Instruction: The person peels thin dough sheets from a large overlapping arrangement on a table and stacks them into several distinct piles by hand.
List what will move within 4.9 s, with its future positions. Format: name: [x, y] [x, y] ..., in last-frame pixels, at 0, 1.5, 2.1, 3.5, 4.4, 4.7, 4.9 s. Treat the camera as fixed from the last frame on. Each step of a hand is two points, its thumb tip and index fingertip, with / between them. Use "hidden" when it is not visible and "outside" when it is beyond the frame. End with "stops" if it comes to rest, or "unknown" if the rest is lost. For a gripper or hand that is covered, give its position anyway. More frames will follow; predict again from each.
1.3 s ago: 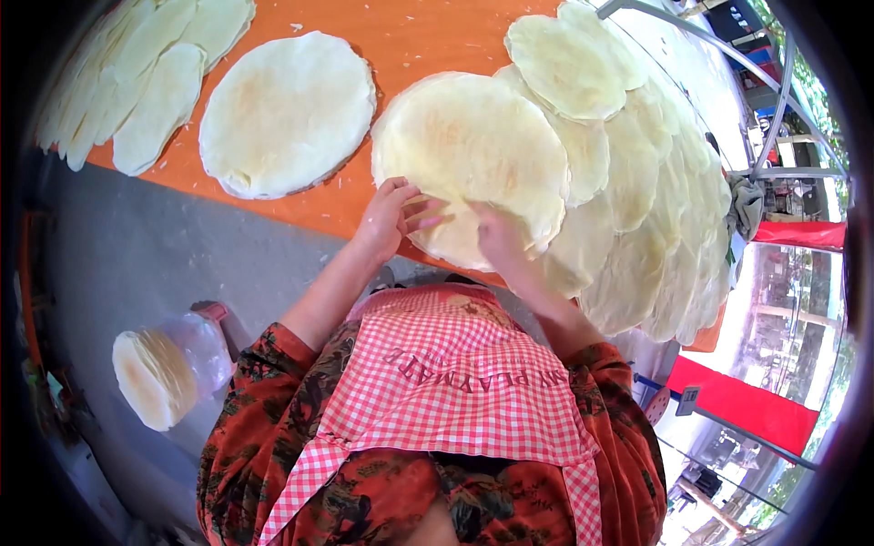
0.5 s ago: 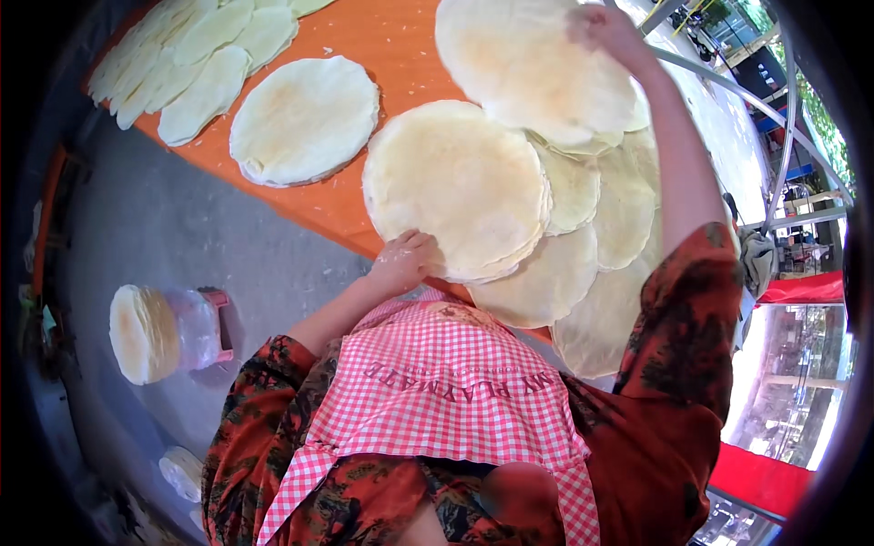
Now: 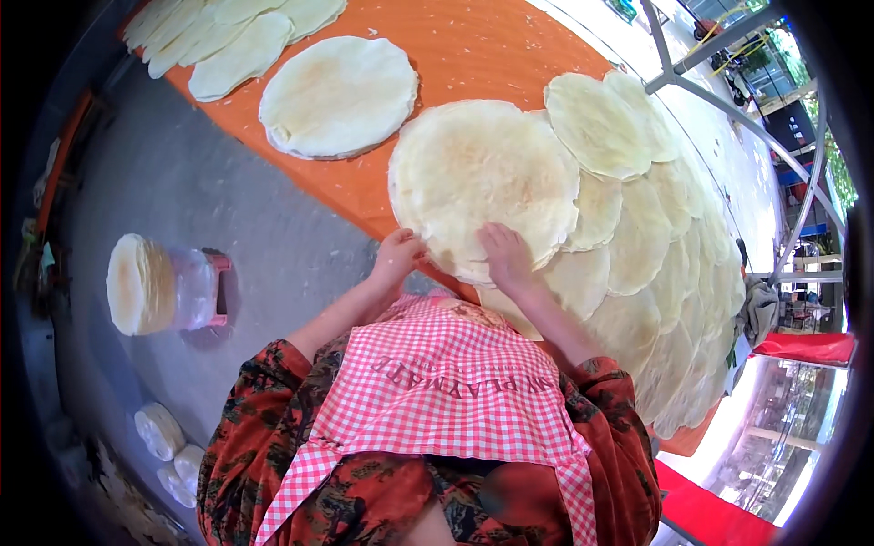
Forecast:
left hand: [422, 241]/[420, 235] [401, 227]/[400, 220] [437, 242]/[436, 208] [443, 237]/[423, 209] [413, 212]/[439, 219] [416, 221]/[428, 220] [440, 226]/[435, 212]
right hand: [493, 249]/[483, 230] [496, 245]/[489, 232] [494, 248]/[493, 229] [475, 269]/[475, 233] [489, 245]/[484, 235] [486, 254]/[487, 236] [478, 261]/[485, 233]

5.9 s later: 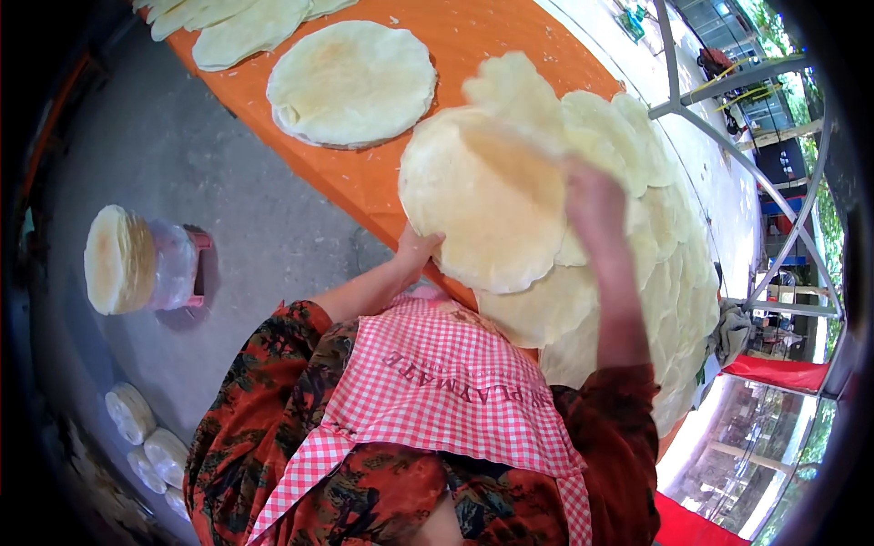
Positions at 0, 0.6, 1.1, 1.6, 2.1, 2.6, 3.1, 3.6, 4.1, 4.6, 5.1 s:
stack of thin round dough sheets: [489, 184] [486, 194] [495, 195] [497, 196] [490, 182] [492, 191] [492, 191] [490, 194] [492, 193] [492, 189] [506, 177]
left hand: [438, 234]/[431, 216] [443, 229]/[441, 214] [415, 207]/[423, 207] [444, 221]/[423, 204] [414, 212]/[427, 212] [418, 222]/[430, 214] [434, 214]/[435, 208] [437, 216]/[434, 203] [414, 219]/[431, 209] [435, 227]/[431, 213] [427, 188]/[449, 197]
right hand: [574, 178]/[566, 166] [630, 145]/[628, 129] [493, 246]/[487, 233] [467, 249]/[473, 231] [565, 190]/[554, 176] [480, 226]/[477, 221] [470, 239]/[469, 230] [540, 186]/[540, 181] [472, 244]/[464, 233] [462, 231]/[473, 216] [488, 240]/[483, 232]

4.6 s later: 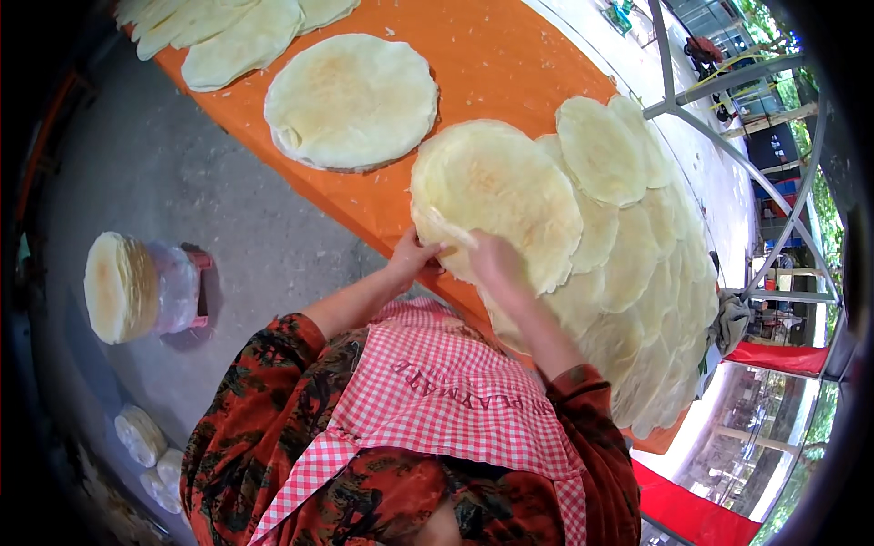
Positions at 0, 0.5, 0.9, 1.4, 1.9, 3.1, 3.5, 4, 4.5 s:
stack of thin round dough sheets: [496, 205] [512, 196] [494, 217] [487, 216] [498, 211] [481, 209] [486, 210] [491, 204] [427, 82]
left hand: [442, 246]/[436, 231] [434, 211]/[455, 218] [436, 239]/[441, 229] [434, 246]/[435, 232] [492, 252]/[487, 224] [415, 207]/[415, 193] [427, 204]/[427, 193] [424, 177]/[435, 176] [338, 83]/[346, 59]
right hand: [469, 249]/[479, 233] [498, 261]/[492, 252] [569, 237]/[578, 232] [543, 238]/[559, 232] [478, 210]/[490, 185] [557, 250]/[552, 245] [540, 265]/[551, 251] [534, 267]/[548, 250] [526, 141]/[560, 120]

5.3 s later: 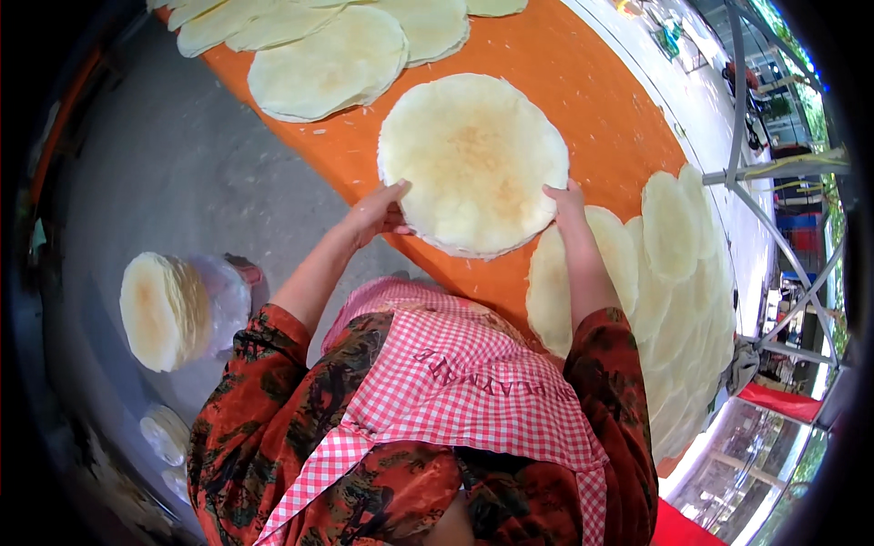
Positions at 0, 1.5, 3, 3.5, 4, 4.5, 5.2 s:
stack of thin round dough sheets: [472, 164] [483, 166] [490, 171] stops
stack of thin round dough sheets: [574, 280] [574, 280] [574, 280] [581, 278] [579, 276] [574, 273] [586, 263]
left hand: [408, 188]/[410, 196] [415, 147]/[397, 112] [513, 312]/[510, 309] [552, 335]/[556, 309] [551, 330]/[551, 303] [547, 318]/[537, 295] [539, 316]/[540, 302]
right hand: [544, 187]/[550, 176] [538, 210]/[563, 203] [538, 349]/[552, 320] [550, 349]/[568, 319] [562, 337]/[569, 317] [562, 330]/[561, 323] [580, 324]/[579, 325]

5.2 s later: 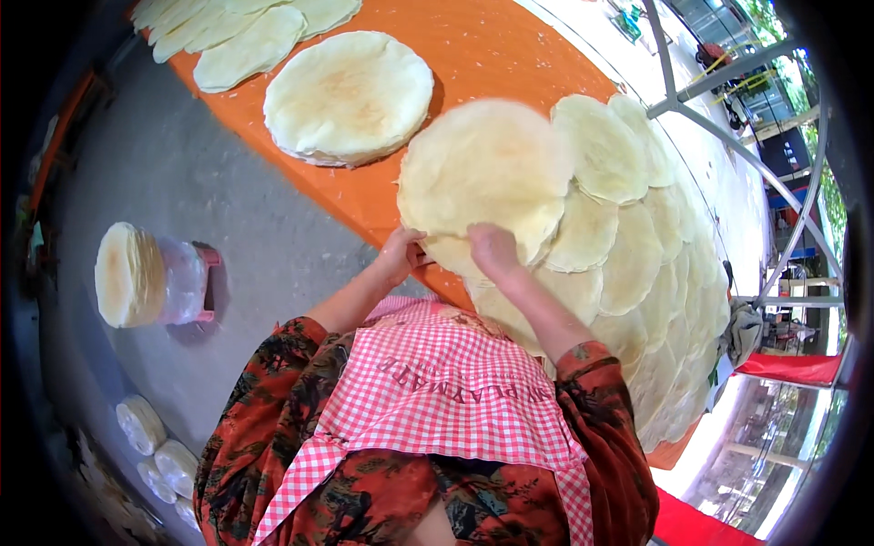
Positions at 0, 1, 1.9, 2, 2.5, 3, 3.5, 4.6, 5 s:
stack of thin round dough sheets: [485, 183] [475, 193] [480, 196] [473, 193] [478, 191] [458, 203] [530, 153] [483, 187] [468, 213]
left hand: [422, 233]/[428, 223] [422, 242]/[427, 229] [422, 238]/[434, 227] [422, 243]/[430, 230] [428, 239]/[432, 236] [388, 221]/[419, 215] [404, 234]/[406, 231] [391, 221]/[400, 214] [408, 225]/[413, 220]
right hand: [474, 237]/[475, 241] [456, 253]/[458, 250] [471, 246]/[470, 241] [462, 254]/[463, 244] [528, 183]/[528, 190] [482, 214]/[481, 218] [644, 81]/[644, 81] [515, 185]/[510, 174] [550, 230]/[535, 232]

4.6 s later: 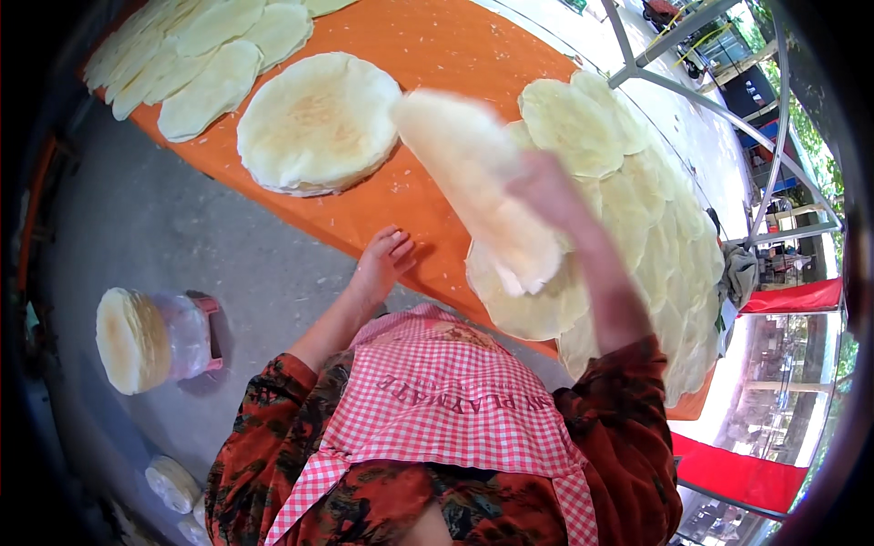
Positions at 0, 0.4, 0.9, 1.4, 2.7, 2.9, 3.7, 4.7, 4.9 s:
stack of thin round dough sheets: [478, 188] [463, 215] [463, 216] [470, 216] [328, 158] [335, 152] [319, 117] [326, 116] [326, 116]
left hand: [392, 236]/[398, 227] [408, 237]/[411, 230] [407, 234]/[403, 226] [415, 210]/[423, 208] [262, 151]/[264, 133] [270, 141]/[278, 130] [289, 85]/[302, 71] [298, 76]/[307, 56] [395, 167]/[412, 151]
right hand: [512, 184]/[505, 174] [544, 219]/[530, 223] [525, 236]/[524, 233] [531, 247]/[531, 238] [413, 178]/[401, 178] [423, 172]/[416, 169] [349, 167]/[352, 168] [394, 205]/[401, 212] [495, 208]/[490, 207]

